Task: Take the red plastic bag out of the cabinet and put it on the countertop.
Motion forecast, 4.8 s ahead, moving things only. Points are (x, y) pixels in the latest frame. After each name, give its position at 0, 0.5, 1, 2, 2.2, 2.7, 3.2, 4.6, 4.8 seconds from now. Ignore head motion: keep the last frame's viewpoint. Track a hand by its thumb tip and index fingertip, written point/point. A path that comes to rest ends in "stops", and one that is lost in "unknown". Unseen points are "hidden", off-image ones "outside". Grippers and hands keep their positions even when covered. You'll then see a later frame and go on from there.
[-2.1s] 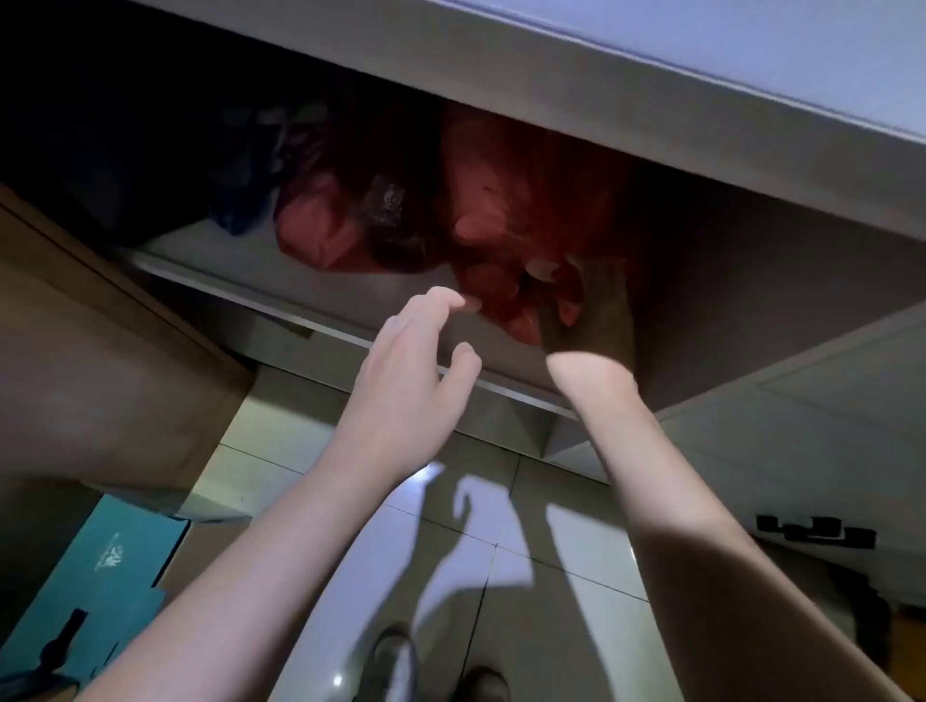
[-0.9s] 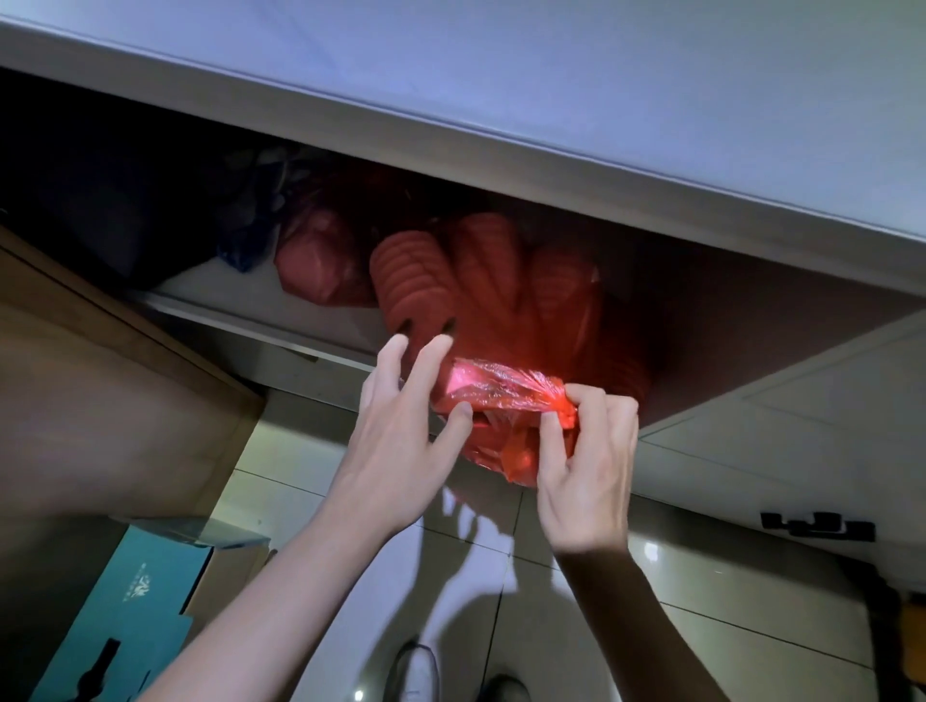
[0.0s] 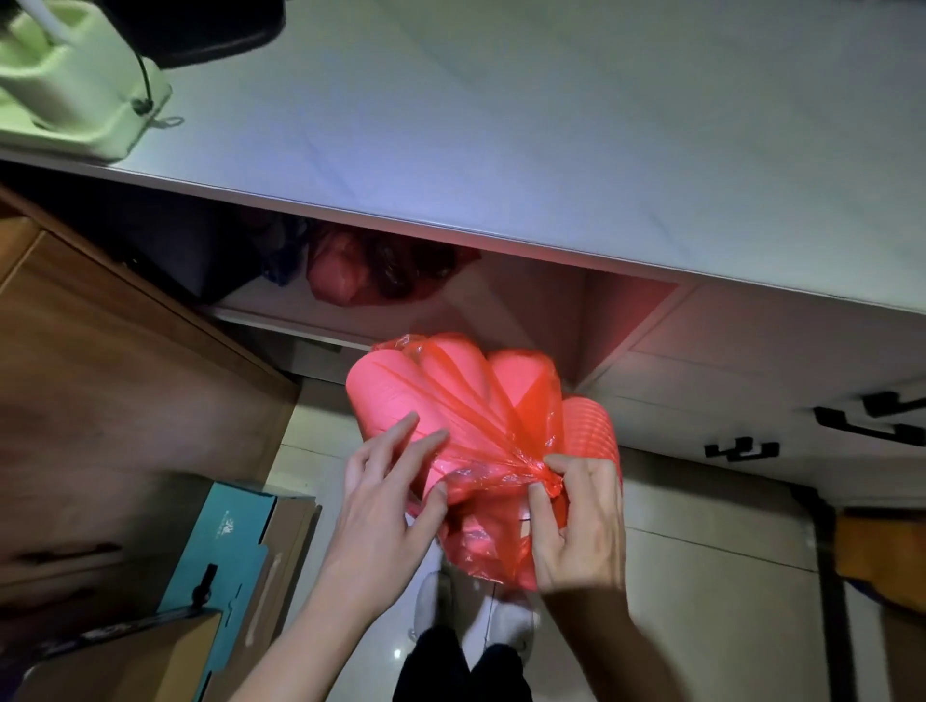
large red plastic bag of cups: (477, 434) (547, 459) (686, 471) outside outside outside outside outside outside
left hand: (448, 481)/(449, 428) (550, 549)/(540, 471) (838, 662)/(838, 517) unknown
right hand: (540, 487)/(540, 465) (697, 559)/(688, 517) outside unknown

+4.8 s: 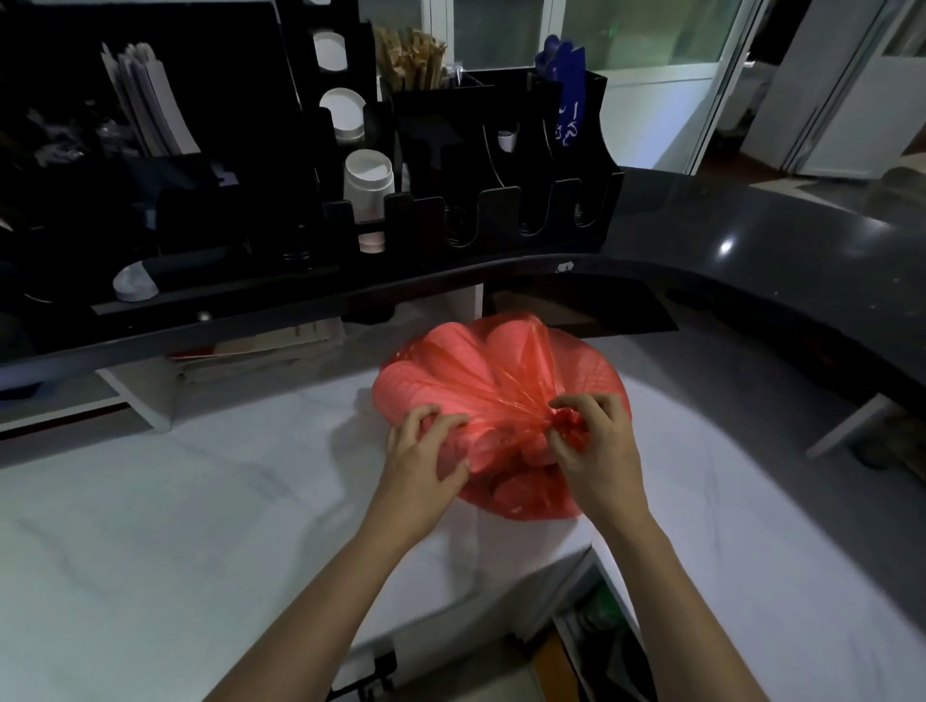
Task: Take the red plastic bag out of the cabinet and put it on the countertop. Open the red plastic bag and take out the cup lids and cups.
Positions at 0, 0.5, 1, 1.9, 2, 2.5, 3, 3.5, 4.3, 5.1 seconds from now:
left hand: (467, 463)/(466, 416) (472, 462)/(472, 417) (450, 466)/(449, 422) (249, 591)/(249, 540) (207, 625)/(204, 569) outside unknown
right hand: (553, 431)/(552, 405) (545, 428)/(555, 406) (515, 427)/(512, 405) (330, 525)/(310, 503) (296, 546)/(272, 526) outside outside unknown

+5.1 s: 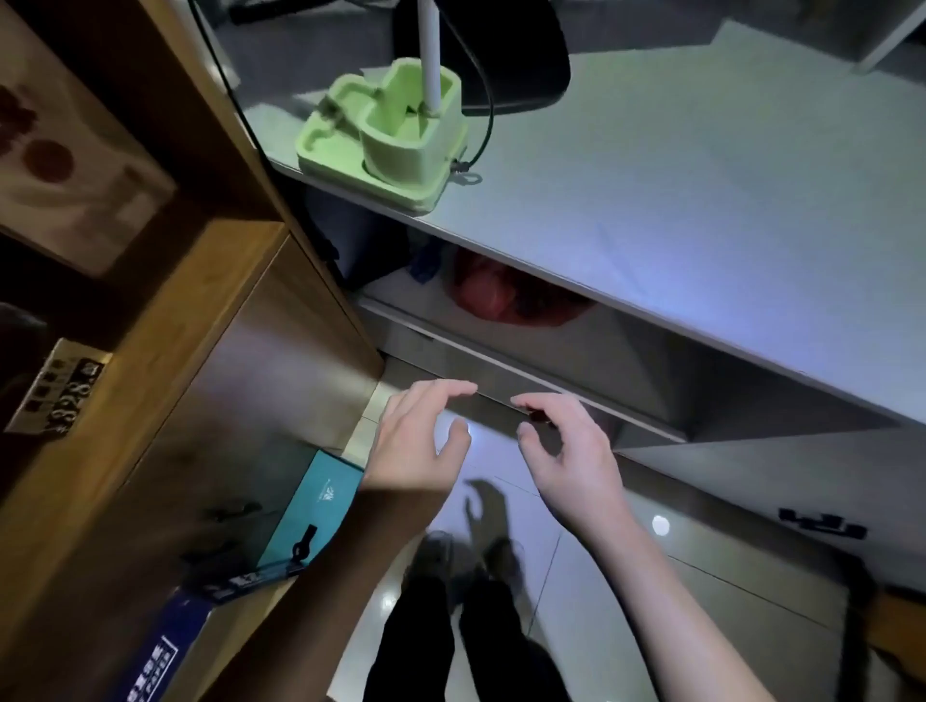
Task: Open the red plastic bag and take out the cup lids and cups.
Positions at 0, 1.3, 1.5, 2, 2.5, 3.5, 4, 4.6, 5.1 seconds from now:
small red plastic bag of lids: (514, 294) (514, 294) (528, 282) (530, 317) (532, 328) (600, 435) (692, 519) outside outside
left hand: (457, 422)/(480, 387) (493, 343)/(494, 310) (485, 342)/(487, 310) (496, 358)/(498, 309) (494, 367)/(485, 347) (545, 451)/(551, 390) (617, 520)/(655, 439) outside outside
right hand: (526, 431)/(511, 404) (511, 318)/(523, 286) (515, 323)/(513, 310) (532, 341)/(543, 330) (532, 342)/(554, 309) (600, 434)/(621, 404) (701, 515)/(735, 472) outside unknown

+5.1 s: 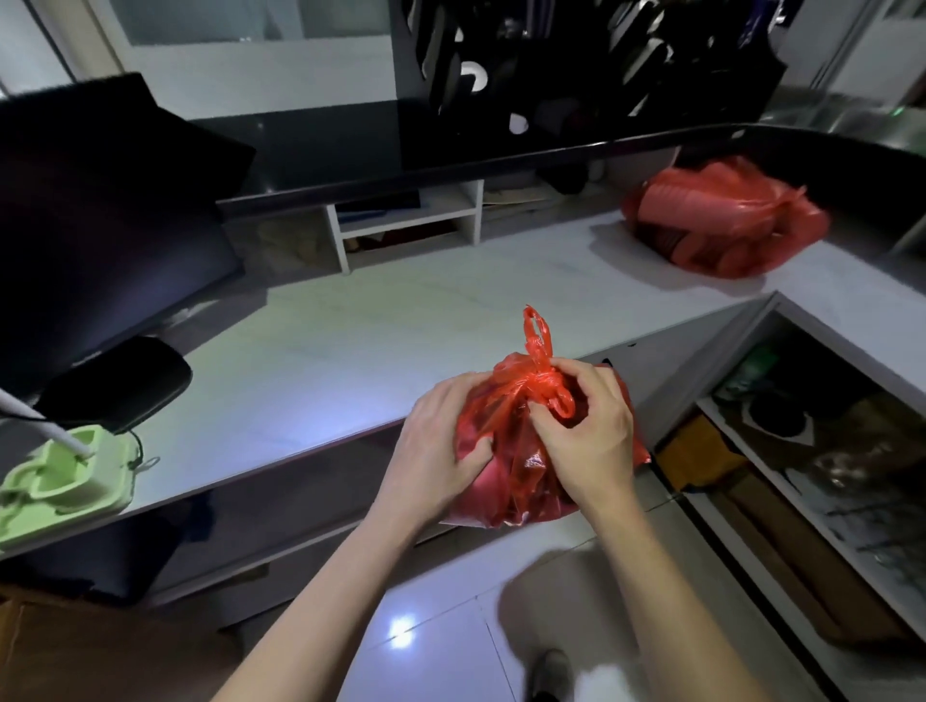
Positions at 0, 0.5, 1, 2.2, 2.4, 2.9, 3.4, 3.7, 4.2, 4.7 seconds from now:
small red plastic bag of lids: (524, 441) (636, 362) (679, 308) (615, 205) (611, 199) (609, 198) (615, 204) (610, 209) stops
left hand: (486, 440)/(491, 378) (588, 359)/(596, 304) (635, 304)/(642, 256) (585, 210)/(588, 175) (579, 208)/(583, 173) (586, 198)/(582, 174) (590, 171)/(589, 173) (591, 170)/(593, 172) (568, 146)/(577, 137) (579, 140)/(579, 124)
right hand: (534, 404)/(547, 362) (637, 323)/(655, 283) (678, 268)/(691, 233) (615, 180)/(620, 153) (608, 178)/(614, 151) (600, 178)/(601, 156) (598, 190)/(598, 163) (601, 199)/(603, 158) (602, 198)/(607, 181) (607, 198)/(603, 183)

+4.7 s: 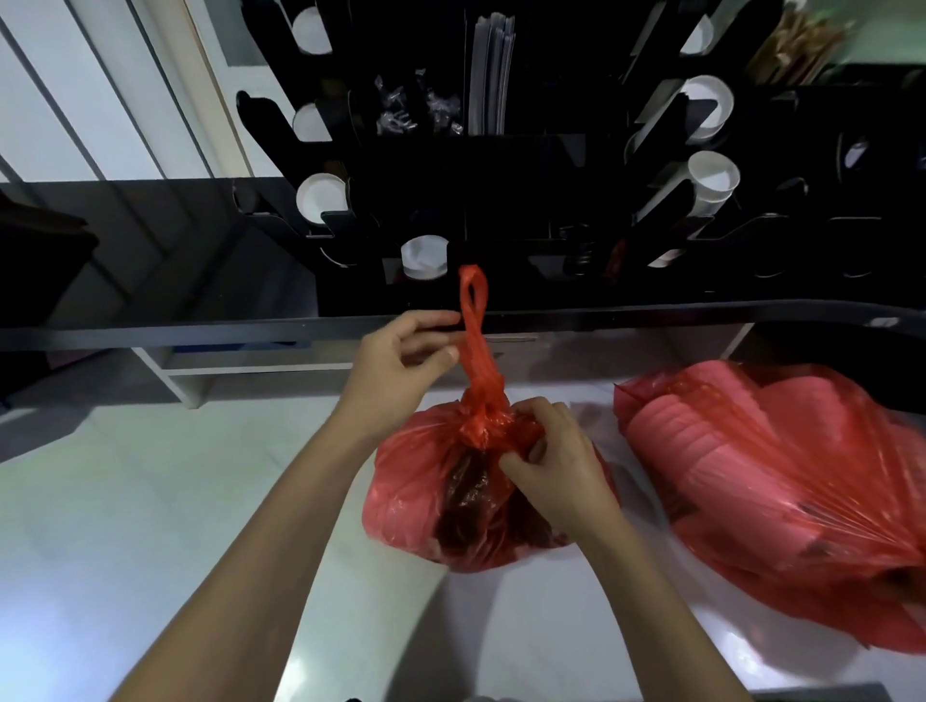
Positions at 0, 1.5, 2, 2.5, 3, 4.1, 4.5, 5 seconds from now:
small red plastic bag of lids: (477, 485) (476, 477) (477, 510) (476, 472) (475, 470) (484, 514) (486, 497) (481, 494)
left hand: (451, 350)/(458, 322) (457, 368)/(458, 338) (445, 409)/(445, 407) (337, 380)/(336, 372) (344, 342)/(334, 338) (384, 462)/(376, 475) (411, 518)/(409, 423) (405, 529)/(395, 422)
right hand: (506, 452)/(507, 420) (523, 374)/(555, 336) (522, 436)/(529, 427) (616, 400)/(622, 410) (614, 381)/(648, 362) (537, 486)/(544, 465) (545, 503)/(573, 404) (548, 504)/(564, 413)

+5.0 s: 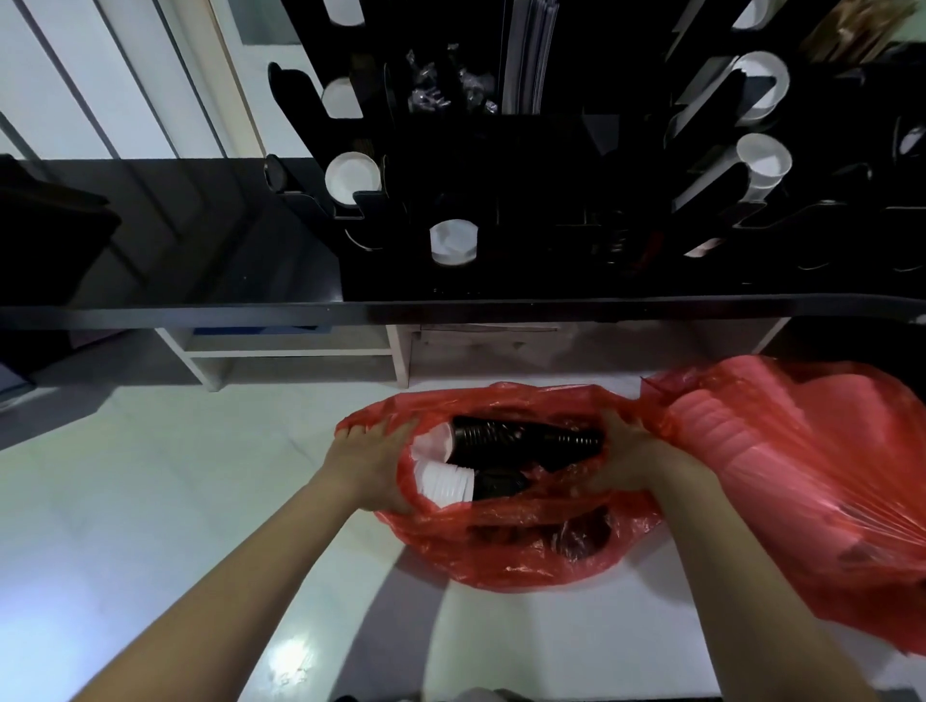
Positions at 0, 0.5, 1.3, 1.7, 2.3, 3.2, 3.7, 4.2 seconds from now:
small red plastic bag of lids: (506, 485) (513, 471) (523, 462) (513, 460) (511, 465) (524, 462) (529, 467) (521, 464)
stack of white cup lids: (444, 482) (444, 482) (444, 482) (466, 465) (457, 470) (477, 462) (476, 446) (444, 406)
left hand: (429, 518)/(418, 410) (451, 509)/(425, 417) (460, 506)/(438, 408) (442, 467)/(441, 436) (402, 475)/(419, 463) (422, 479)/(462, 454) (426, 452)/(446, 437) (376, 418)/(396, 406)
right hand: (576, 497)/(591, 405) (579, 481)/(599, 400) (567, 438)/(574, 396) (488, 460)/(484, 433) (481, 489)/(474, 445) (454, 461)/(510, 426) (491, 448)/(516, 404) (482, 410)/(489, 376)

